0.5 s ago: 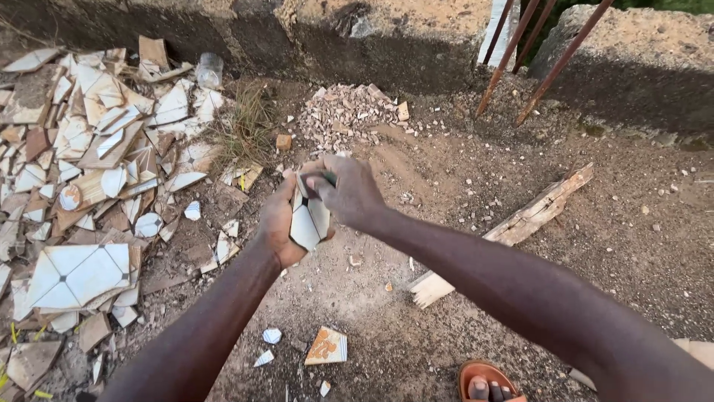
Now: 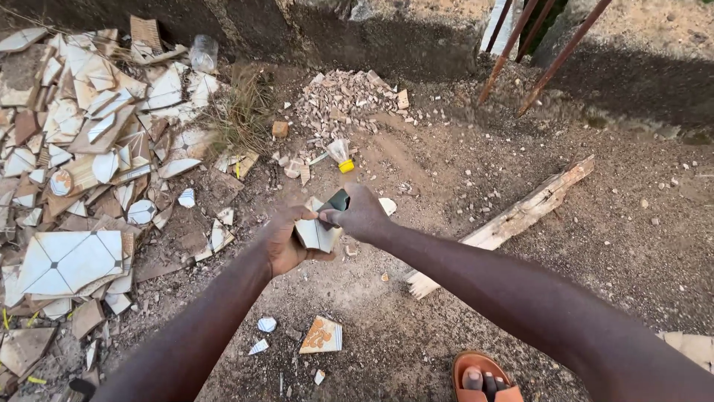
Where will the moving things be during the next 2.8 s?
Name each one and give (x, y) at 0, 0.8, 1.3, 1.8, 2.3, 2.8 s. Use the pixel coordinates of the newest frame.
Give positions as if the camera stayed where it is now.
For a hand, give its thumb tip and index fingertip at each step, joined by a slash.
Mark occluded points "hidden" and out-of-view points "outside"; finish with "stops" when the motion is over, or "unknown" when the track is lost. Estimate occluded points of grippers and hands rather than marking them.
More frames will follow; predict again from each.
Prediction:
white patterned tile shard: (317, 229) (299, 200) stops
small dark sandpaper piece: (335, 205) (327, 200) (350, 169) (338, 174) (322, 178) (335, 178)
left hand: (314, 213)/(327, 212) (268, 176)/(299, 170) (241, 159)/(302, 156) (271, 167)/(310, 162) (277, 176)/(306, 169) (261, 168)/(301, 164)
right hand: (322, 220)/(336, 205) (318, 200)/(326, 201) (342, 180)/(346, 174) (328, 180)/(331, 175) (318, 181)/(318, 180) (324, 189)/(320, 182)

